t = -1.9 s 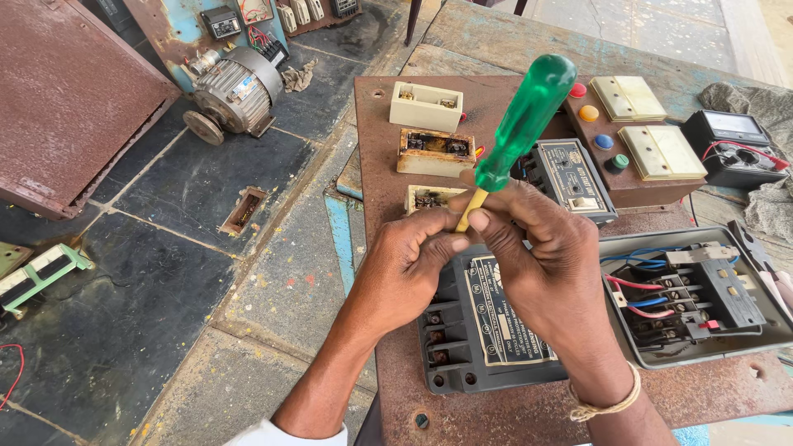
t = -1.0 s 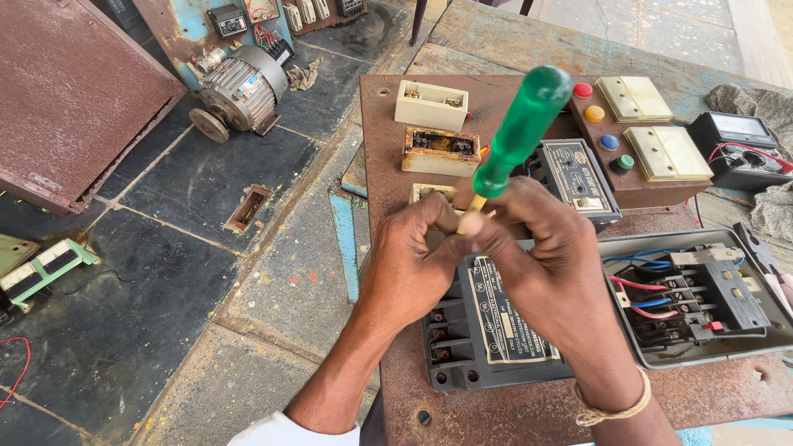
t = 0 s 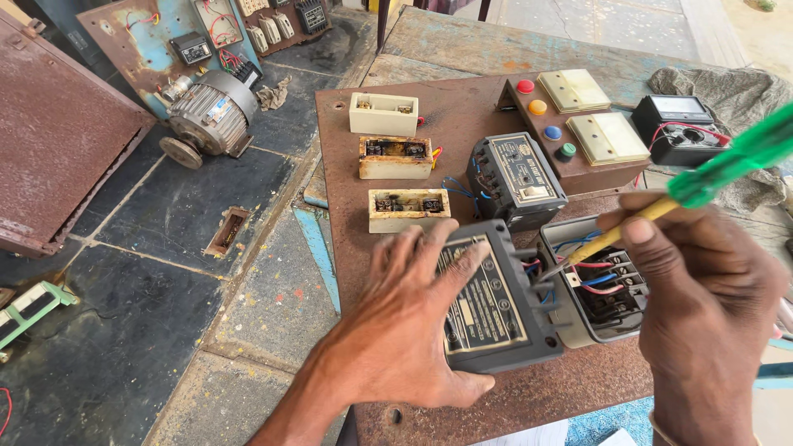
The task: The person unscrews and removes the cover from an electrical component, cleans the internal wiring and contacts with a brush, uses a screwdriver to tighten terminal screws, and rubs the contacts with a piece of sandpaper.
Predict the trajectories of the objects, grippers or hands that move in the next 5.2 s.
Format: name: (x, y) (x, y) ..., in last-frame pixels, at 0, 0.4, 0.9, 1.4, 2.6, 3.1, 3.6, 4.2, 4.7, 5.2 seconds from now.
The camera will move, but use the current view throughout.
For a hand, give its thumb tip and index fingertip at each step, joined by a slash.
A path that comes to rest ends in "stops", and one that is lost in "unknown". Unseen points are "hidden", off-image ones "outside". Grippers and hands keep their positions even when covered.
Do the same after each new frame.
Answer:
green-handled screwdriver: (694, 188) (740, 250) (726, 248) hidden hidden hidden (659, 247) (503, 230) (548, 204) (528, 199)
dark grey cover with label: (477, 301) (462, 206) (639, 222) (726, 195) (683, 198) stops
left hand: (477, 391)/(471, 245) (459, 284)/(447, 163) (609, 301)/(612, 169) (564, 212)/(569, 166) (465, 380)/(489, 310) (411, 307)/(406, 275) (425, 311)/(413, 263) (421, 311)/(408, 257) stops
right hand: (631, 227)/(632, 204) (765, 243)/(742, 245) (759, 249)/(695, 255) (734, 274)/(722, 251) unknown

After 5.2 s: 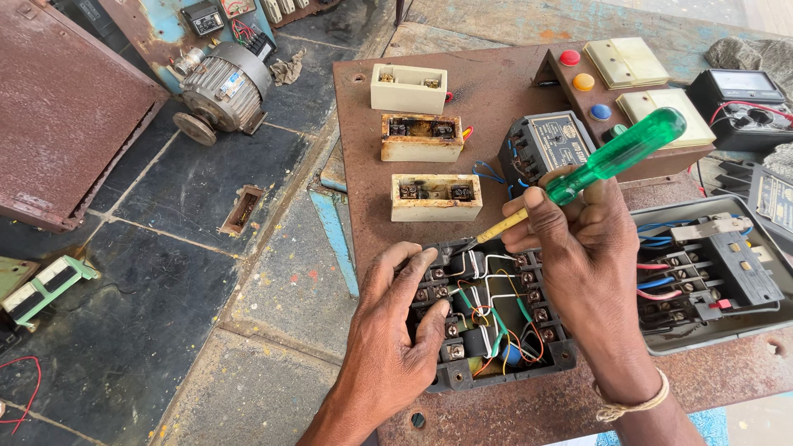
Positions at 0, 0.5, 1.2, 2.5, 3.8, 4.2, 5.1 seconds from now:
green-handled screwdriver: (563, 190) (575, 169) (535, 170) (587, 187) (597, 183) (525, 221) (590, 225)
left hand: (442, 310)/(430, 251) (442, 312)/(429, 251) (443, 311)/(429, 252) (362, 253)/(361, 226) (422, 253)/(426, 251) (400, 241)/(392, 243) (426, 266)/(442, 236)
right hand: (531, 193)/(542, 185) (543, 171)/(547, 168) (506, 176)/(519, 164) (553, 187)/(567, 177) (567, 180)/(577, 172) (496, 227)/(522, 208) (545, 218)/(565, 206)

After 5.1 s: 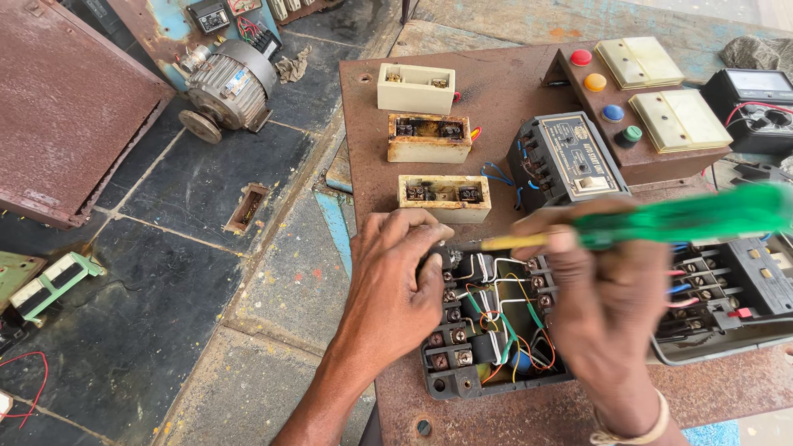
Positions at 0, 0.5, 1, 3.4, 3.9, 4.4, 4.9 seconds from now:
green-handled screwdriver: (600, 230) (672, 201) (684, 240) outside stops
wide paint brush: hidden hidden outside hidden (637, 252) (635, 229) (642, 245)
small white lump of debris: hidden hidden (441, 265) hidden (407, 257) stops
left hand: (430, 269)/(447, 238) (415, 244)/(421, 218) (428, 254)/(422, 257) (471, 304)/(492, 257) (532, 391)/(484, 258) (535, 401)/(485, 260) (534, 402)/(489, 260)
right hand: (553, 222)/(574, 210) (629, 199)/(636, 186) (656, 237)/(656, 218) unknown

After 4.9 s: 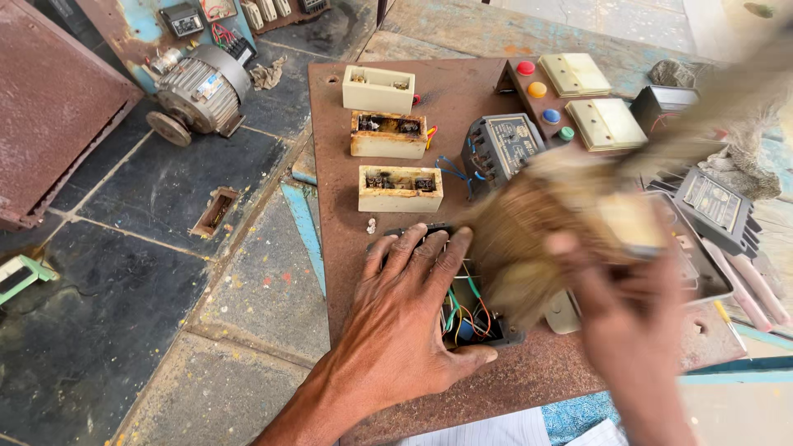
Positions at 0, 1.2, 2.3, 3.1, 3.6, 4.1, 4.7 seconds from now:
wide paint brush: (582, 211) (671, 186) (424, 190) (514, 159) (527, 162) (514, 169) (419, 205)
left hand: (489, 363)/(452, 231) (477, 346)/(454, 247) (386, 289)/(368, 207) (361, 257)/(360, 198) (369, 259)/(364, 198) (373, 257)/(367, 195) (384, 256)/(370, 197)
right hand: (602, 249)/(645, 210) (660, 224)/(669, 189) (458, 200)/(474, 146) (521, 184)/(546, 128) (514, 193)/(533, 142) (503, 209)/(515, 154) (448, 226)/(444, 174)

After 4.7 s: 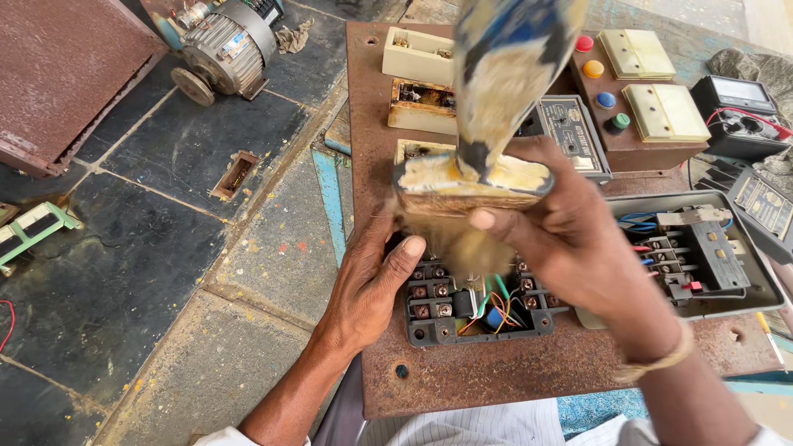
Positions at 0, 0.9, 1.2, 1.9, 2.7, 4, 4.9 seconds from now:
wide paint brush: (473, 188) (506, 152) (577, 132) (511, 157) (517, 170) (530, 142) (561, 124)
left hand: (417, 240)/(402, 178) (410, 239)/(397, 178) (411, 237)/(394, 175) (412, 234)/(396, 175) (278, 241)/(358, 181) (316, 239)/(376, 183) (350, 235)/(399, 194)
right hand: (489, 214)/(490, 159) (519, 174)/(536, 123) (559, 172)/(572, 109) (516, 194)/(541, 132) (507, 219)/(538, 169) (507, 197)/(543, 138) (525, 178)/(550, 107)

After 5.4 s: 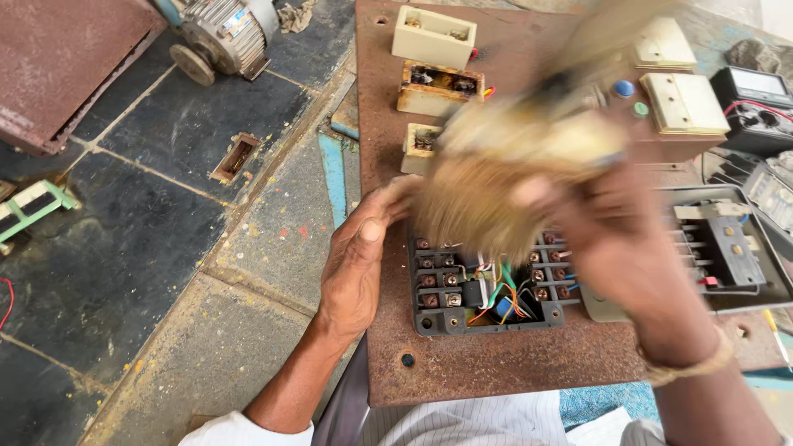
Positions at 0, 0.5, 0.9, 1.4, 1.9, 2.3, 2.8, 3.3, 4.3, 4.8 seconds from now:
wide paint brush: (520, 155) (524, 186) (720, 96) (610, 167) (555, 226) (561, 215) (767, 184) (657, 180) (664, 195) (630, 168)
left hand: (370, 227)/(413, 181) (397, 237)/(419, 182) (414, 236)/(425, 183) (412, 240)/(424, 188) (402, 239)/(425, 189) (409, 238)/(429, 189) (527, 355)/(540, 278) (510, 364)/(491, 300) (488, 357)/(490, 289) (486, 354)/(484, 289)
right hand: (548, 179)/(572, 114) (577, 197)/(591, 130) (667, 203)/(679, 151) (625, 215)/(613, 146) (571, 258)/(558, 195) (642, 213)/(655, 153) (680, 227)/(671, 182) (656, 221)/(686, 174) (665, 216)/(675, 159) (641, 187)/(650, 153)

